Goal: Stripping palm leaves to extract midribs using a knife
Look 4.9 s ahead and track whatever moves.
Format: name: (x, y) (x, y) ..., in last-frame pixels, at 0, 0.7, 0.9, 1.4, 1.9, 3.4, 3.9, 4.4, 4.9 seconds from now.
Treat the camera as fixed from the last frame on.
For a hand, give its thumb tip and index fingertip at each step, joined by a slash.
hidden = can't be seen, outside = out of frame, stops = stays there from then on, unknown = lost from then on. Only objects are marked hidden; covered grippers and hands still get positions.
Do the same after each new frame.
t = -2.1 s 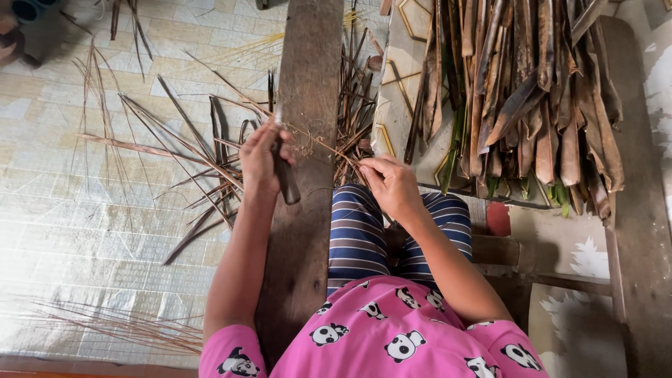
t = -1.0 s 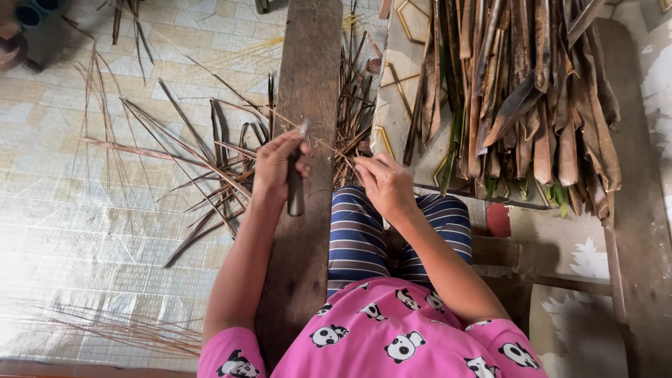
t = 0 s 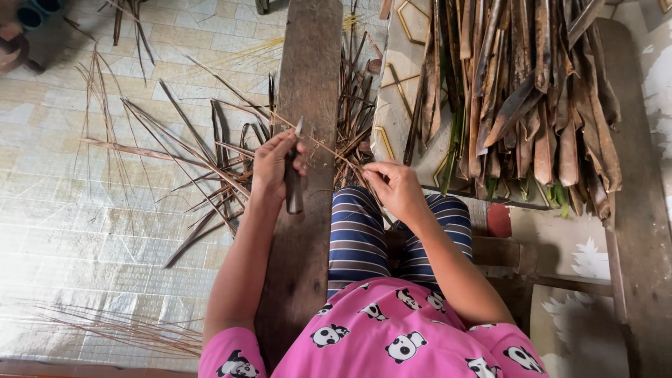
small knife with dark wooden handle: (293, 168) (255, 144) (232, 125) (144, 99) hidden (319, 195) (318, 176) (250, 176) (242, 181)
long thin tan palm midrib: (294, 128) (377, 177) (387, 179) (452, 166) (419, 171) (352, 130) (304, 136) (236, 141) (225, 142)
left hand: (292, 137)/(293, 135) (245, 116)/(255, 111) (222, 99)/(230, 94) (120, 80)/(124, 74) (238, 145)/(217, 140) (314, 166)/(321, 163) (320, 152)/(329, 154) (229, 136)/(241, 139) (220, 146)/(231, 148)
right hand: (364, 172)/(359, 170) (554, 268)/(545, 260) (595, 297)/(587, 289) (608, 306)/(602, 294) (562, 288)/(547, 277) (397, 210)/(388, 204) (341, 183)/(333, 174) (298, 220)/(283, 208) (246, 172)/(231, 145)

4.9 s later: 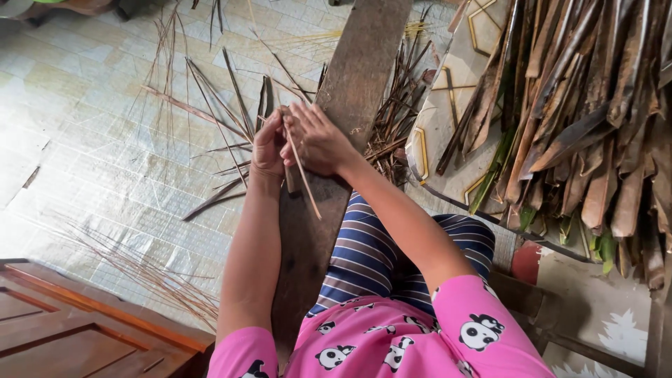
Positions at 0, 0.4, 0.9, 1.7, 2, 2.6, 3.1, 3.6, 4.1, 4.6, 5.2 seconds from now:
small knife with dark wooden handle: (288, 155) (299, 145) (313, 131) (354, 170) (353, 165) (364, 166) (368, 151) stops
long thin tan palm midrib: (281, 113) (296, 107) (308, 101) (368, 111) (362, 124) (385, 120) (389, 109) (373, 114) stops
left hand: (276, 116)/(286, 121) (297, 116)/(304, 125) (309, 104)/(322, 110) (370, 134)/(376, 143) (365, 128)/(371, 137) (378, 142)/(388, 135) (382, 127)/(390, 118) (380, 126)/(379, 122) stops
right hand: (293, 148)/(286, 118) (325, 69)/(351, 49) (349, 132)/(344, 93) (406, 161)/(396, 191) (388, 181)/(371, 189) (392, 148)/(387, 155) (394, 132)/(385, 143) (385, 136)/(385, 130) (383, 136)/(384, 132) (388, 134)/(385, 125) (387, 134)/(383, 124)

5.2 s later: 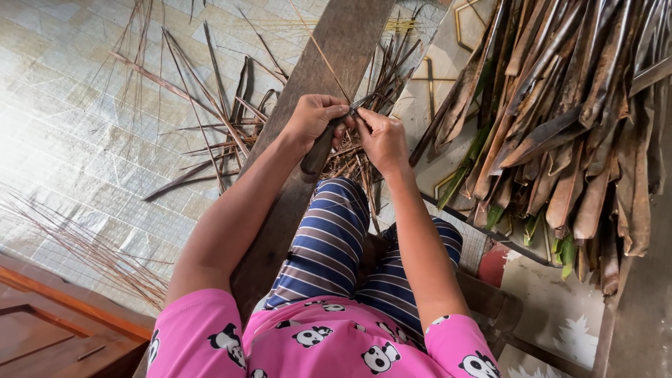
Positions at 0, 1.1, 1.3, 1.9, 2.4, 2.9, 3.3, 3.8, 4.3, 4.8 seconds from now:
small knife with dark wooden handle: (331, 132) (334, 137) (334, 138) (331, 129) (335, 124) (346, 119) stops
long thin tan palm midrib: (345, 96) (350, 99) (350, 99) (346, 87) (350, 79) (359, 80) stops
left hand: (350, 109)/(349, 107) (350, 112)/(352, 110) (350, 111)/(352, 109) (347, 105)/(350, 98) (349, 104)/(355, 95) (357, 106)/(367, 94) (356, 108)/(370, 98) (356, 108)/(368, 98) (354, 110)/(366, 93) (354, 108)/(366, 91)
right hand: (357, 117)/(354, 106) (354, 122)/(357, 115) (354, 124)/(358, 116) (351, 114)/(354, 108) (355, 114)/(358, 108) (364, 117)/(366, 114) (364, 117)/(365, 123) (364, 116)/(365, 118) (365, 113)/(366, 112) (364, 111)/(366, 108)

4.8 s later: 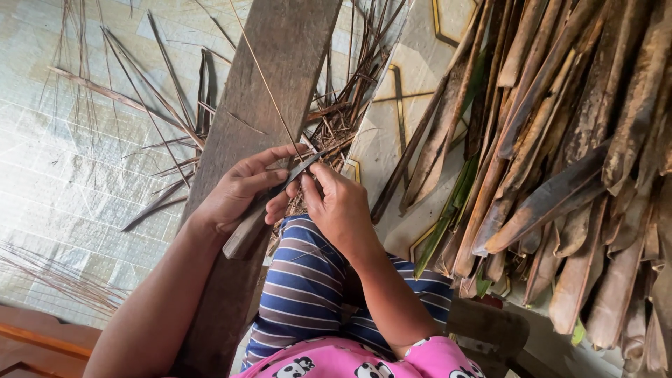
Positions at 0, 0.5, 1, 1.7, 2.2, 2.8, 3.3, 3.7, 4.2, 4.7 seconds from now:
long thin tan palm midrib: (291, 140) (292, 141) (293, 141) (290, 138) (291, 141) (290, 146) (280, 146) (277, 150) (276, 148) (276, 154)
left hand: (287, 178)/(303, 148) (286, 179)/(303, 150) (288, 180)/(306, 151) (285, 181)/(305, 153) (283, 182)/(304, 151) (286, 177)/(303, 145) (281, 167)/(291, 147) (278, 166)/(285, 152) (279, 162)/(283, 156) (278, 166)/(280, 162)
right hand: (303, 176)/(306, 171) (306, 177)/(307, 173) (307, 179)/(307, 176) (306, 178)/(306, 177) (309, 180)/(298, 181) (301, 182)/(292, 186) (295, 179)/(287, 176) (290, 184)/(282, 179) (293, 180)/(285, 165) (293, 181)/(285, 169)

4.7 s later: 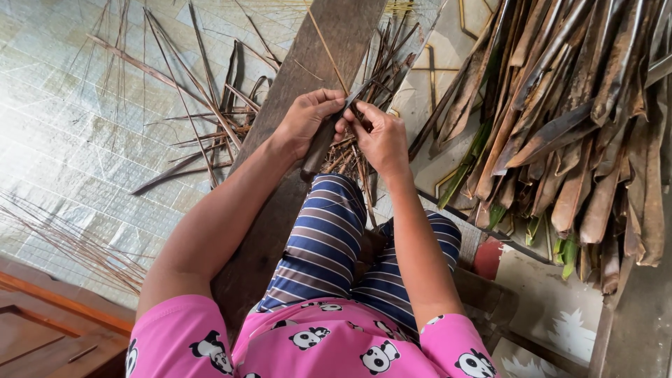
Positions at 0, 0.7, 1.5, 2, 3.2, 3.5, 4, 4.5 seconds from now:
small knife with dark wooden handle: (330, 124) (329, 126) (326, 127) (326, 125) (324, 125) (324, 125) (294, 109) (317, 123)
left hand: (346, 100)/(346, 99) (346, 104)/(351, 96) (344, 103)/(349, 95) (342, 99)/(346, 91) (343, 102)/(343, 100) (344, 100)/(345, 98) (301, 78)/(311, 66) (334, 103)/(335, 102)

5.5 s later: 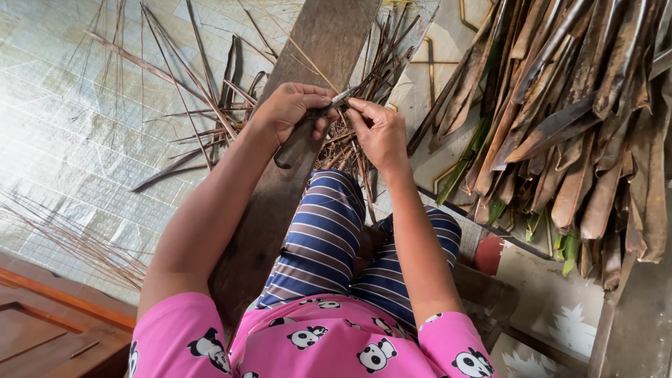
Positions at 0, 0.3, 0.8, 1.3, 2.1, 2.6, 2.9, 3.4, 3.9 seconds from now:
small knife with dark wooden handle: (312, 119) (298, 110) (316, 120) (307, 110) (316, 120) (311, 113) (278, 85) (320, 118) (305, 98)
left hand: (331, 101)/(335, 97) (311, 89)/(313, 82) (336, 103)/(338, 101) (324, 91)/(325, 92) (336, 101)/(340, 98) (325, 89)/(327, 88) (276, 52)/(284, 47) (338, 97)/(343, 91) (316, 74)/(326, 72)

